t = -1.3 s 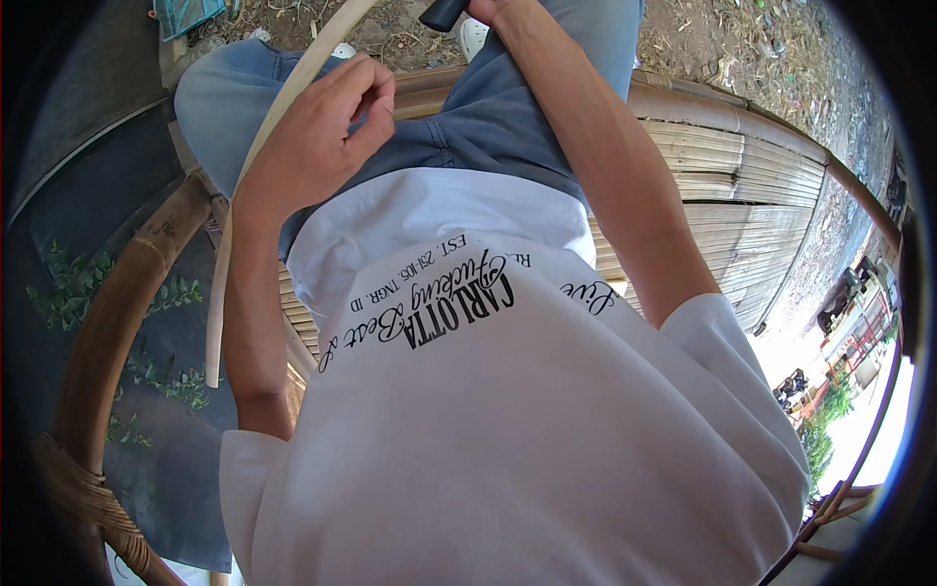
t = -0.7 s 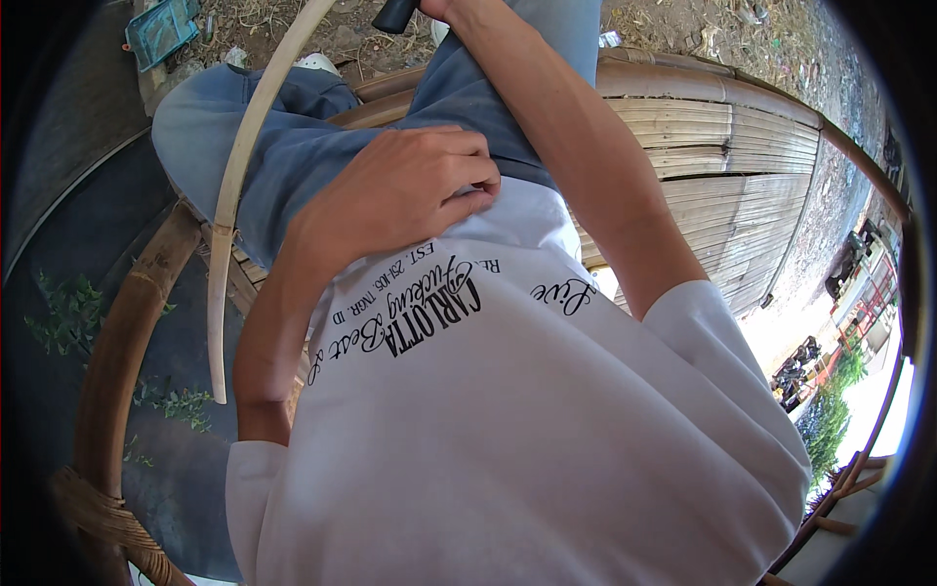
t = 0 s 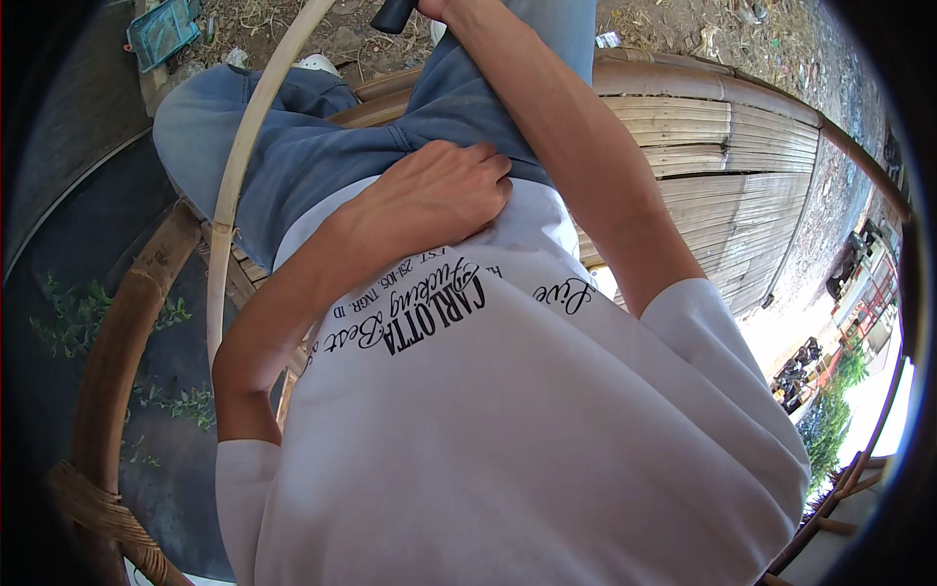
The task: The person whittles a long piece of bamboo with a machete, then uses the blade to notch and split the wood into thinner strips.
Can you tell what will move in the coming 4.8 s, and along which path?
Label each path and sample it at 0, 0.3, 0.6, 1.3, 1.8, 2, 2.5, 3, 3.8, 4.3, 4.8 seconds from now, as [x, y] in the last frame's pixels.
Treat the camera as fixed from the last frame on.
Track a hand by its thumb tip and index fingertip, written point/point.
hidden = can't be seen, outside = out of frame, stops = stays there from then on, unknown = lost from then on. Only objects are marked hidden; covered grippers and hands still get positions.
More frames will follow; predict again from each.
long bamboo strip: [288, 51] [290, 47] [290, 49] [293, 48] [302, 35] [302, 58] [301, 86] [305, 88] [260, 106] [239, 63] [238, 46]
black-handled machete: [394, 13] [393, 12] [393, 13] [399, 9] [398, 13] [415, 8] outside outside outside outside outside
left hand: [482, 198]/[476, 190] [394, 83]/[384, 77] [464, 152]/[459, 141] [477, 191]/[477, 186] [298, 95]/[289, 109] [268, 164]/[268, 175] [212, 286]/[208, 253] [182, 225]/[183, 213] [231, 241]/[211, 220] [214, 180]/[200, 156] [246, 147]/[224, 109]

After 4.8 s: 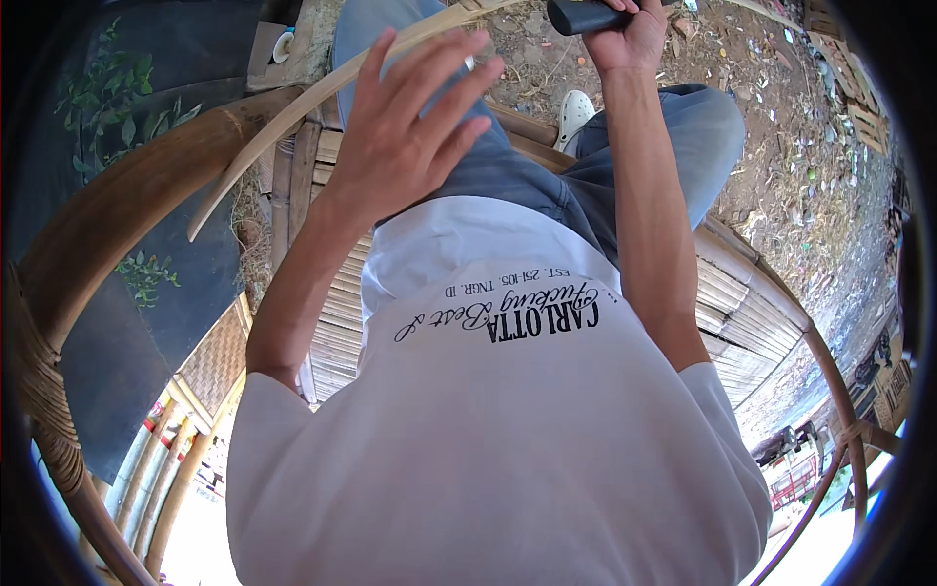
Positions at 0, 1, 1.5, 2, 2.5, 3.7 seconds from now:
long bamboo strip: [476, 7] [586, 6] outside outside outside outside
black-handled machete: [603, 13] [648, 46] [661, 29] [701, 33] [714, 30] [837, 146]
left hand: [456, 104]/[469, 59] [605, 187]/[618, 149] [639, 267]/[668, 222] [502, 118]/[480, 84] [486, 230]/[496, 181] outside
right hand: outside [730, 9]/[716, 0] outside [741, 7]/outside [751, 4]/outside [872, 173]/[868, 161]

